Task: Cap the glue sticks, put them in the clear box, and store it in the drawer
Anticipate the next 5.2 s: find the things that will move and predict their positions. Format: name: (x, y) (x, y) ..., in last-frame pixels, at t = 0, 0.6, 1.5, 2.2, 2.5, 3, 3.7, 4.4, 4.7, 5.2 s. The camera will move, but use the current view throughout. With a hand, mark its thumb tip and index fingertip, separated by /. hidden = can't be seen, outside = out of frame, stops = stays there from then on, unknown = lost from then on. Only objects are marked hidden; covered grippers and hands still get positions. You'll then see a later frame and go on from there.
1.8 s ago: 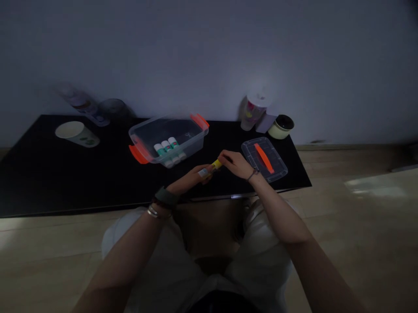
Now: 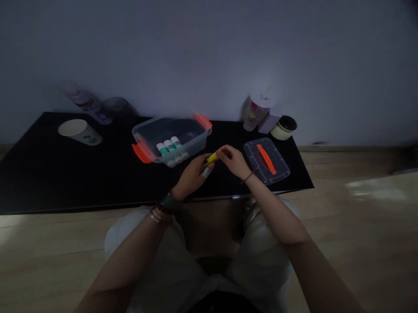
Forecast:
yellow glue stick: (212, 158) (236, 132) (233, 165) (236, 163) stops
clear box with orange latches: (173, 142) (177, 141) (220, 157) stops
clear lid with orange handle: (266, 160) (266, 160) (266, 160) (266, 160) (269, 161) (271, 154) (274, 140) (226, 153) stops
left hand: (212, 164)/(212, 156) (175, 160)/(183, 154) (208, 176)/(216, 176) (212, 176)/(212, 159) (189, 154)/(187, 144) (188, 150)/(187, 146) (187, 149)/(188, 146) (188, 149)/(191, 148) (190, 151)/(191, 149) (188, 150)/(183, 136)
right hand: (216, 150)/(218, 155) (240, 128)/(242, 119) (229, 156)/(228, 155) (258, 136)/(256, 134) (266, 160)/(271, 155) unknown

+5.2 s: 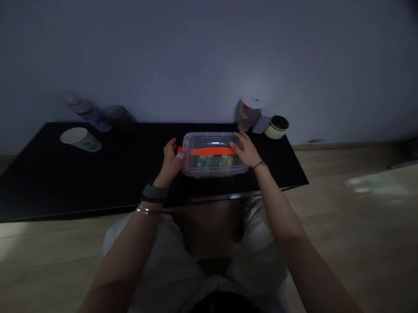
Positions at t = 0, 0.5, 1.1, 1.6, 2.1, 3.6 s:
left hand: (184, 152)/(178, 139) (197, 146)/(197, 132) (199, 147)/(197, 132) (191, 141)/(185, 131) (187, 147)/(185, 143) (193, 147)/(182, 133)
right hand: (230, 143)/(232, 134) (229, 144)/(232, 134) (229, 145)/(232, 134) (233, 142)/(237, 133) (238, 145)/(246, 136) (238, 142)/(240, 136)

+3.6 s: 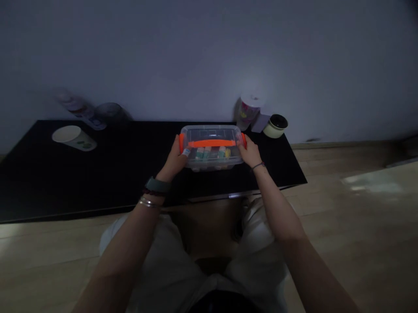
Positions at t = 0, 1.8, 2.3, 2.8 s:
white drawer: (235, 196) hidden hidden (243, 211)
left hand: (191, 146)/(180, 131) (196, 175)/(205, 165) (205, 207)/(214, 199) (209, 224)/(218, 212)

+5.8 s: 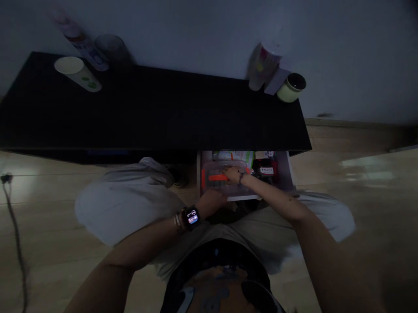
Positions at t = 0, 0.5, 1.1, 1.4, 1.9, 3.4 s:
clear box with orange latches: (225, 179) (224, 178) (226, 162) hidden hidden hidden
clear lid with orange handle: (225, 177) (225, 177) (226, 160) hidden hidden hidden
white drawer: (246, 185) (245, 185) (247, 173) (250, 169) (249, 157) (253, 157)
left hand: (220, 200)/(220, 203) (218, 201)/(221, 197) (216, 182)/(221, 168) (217, 168)/(219, 149) (210, 155)/(217, 147) (221, 162)/(227, 158)
right hand: (226, 182)/(223, 173) (227, 178)/(221, 174) (231, 184)/(218, 162) (230, 171)/(223, 147) (230, 155)/(223, 143) (227, 166)/(225, 159)

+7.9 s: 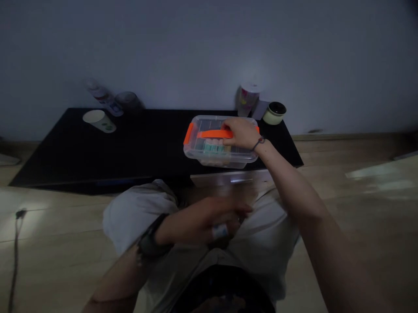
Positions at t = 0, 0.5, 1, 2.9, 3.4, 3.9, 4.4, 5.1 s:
clear box with orange latches: (221, 143) (221, 136) (216, 137) (216, 141) (215, 139) (195, 133) (185, 129) (183, 126)
clear lid with orange handle: (220, 135) (219, 130) (216, 130) (214, 133) (230, 105) (256, 132) (252, 136) (252, 134)
green and white glue stick: hidden hidden hidden hidden (222, 140) (222, 140) (222, 140) (193, 136)
white glue stick cap: hidden hidden hidden hidden (220, 134) (220, 134) (220, 134) (190, 131)
right hand: (221, 140)/(223, 132) (219, 136)/(221, 128) (229, 122)/(229, 119) (215, 134)/(217, 131) (234, 108)/(235, 108) (255, 131)/(258, 132) (245, 124)/(244, 124) (185, 138)/(192, 135)

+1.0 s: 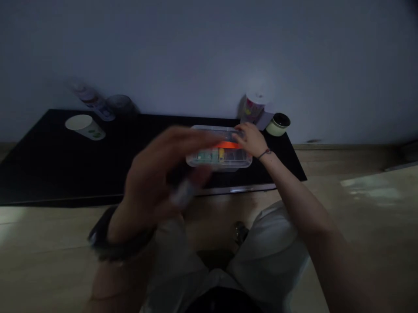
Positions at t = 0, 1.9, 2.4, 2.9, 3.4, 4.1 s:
clear box with orange latches: (219, 150) (218, 154) (217, 151) (196, 143) (186, 141) (184, 139)
clear lid with orange handle: (221, 144) (219, 147) (239, 120) (260, 144) (257, 150) (257, 148)
green and white glue stick: hidden hidden (226, 155) (226, 155) (226, 155) (193, 146)
white glue stick cap: hidden hidden (225, 149) (225, 149) (225, 149) (190, 141)
left hand: (195, 152)/(205, 126) (184, 155)/(185, 154) (184, 153)/(185, 153) (161, 149)/(161, 148) (157, 136)/(154, 126) (195, 157)/(201, 153)
right hand: (234, 136)/(234, 131) (219, 147)/(220, 144) (242, 122)/(242, 121) (259, 143)/(261, 144) (249, 136)/(248, 136) (185, 149)/(192, 144)

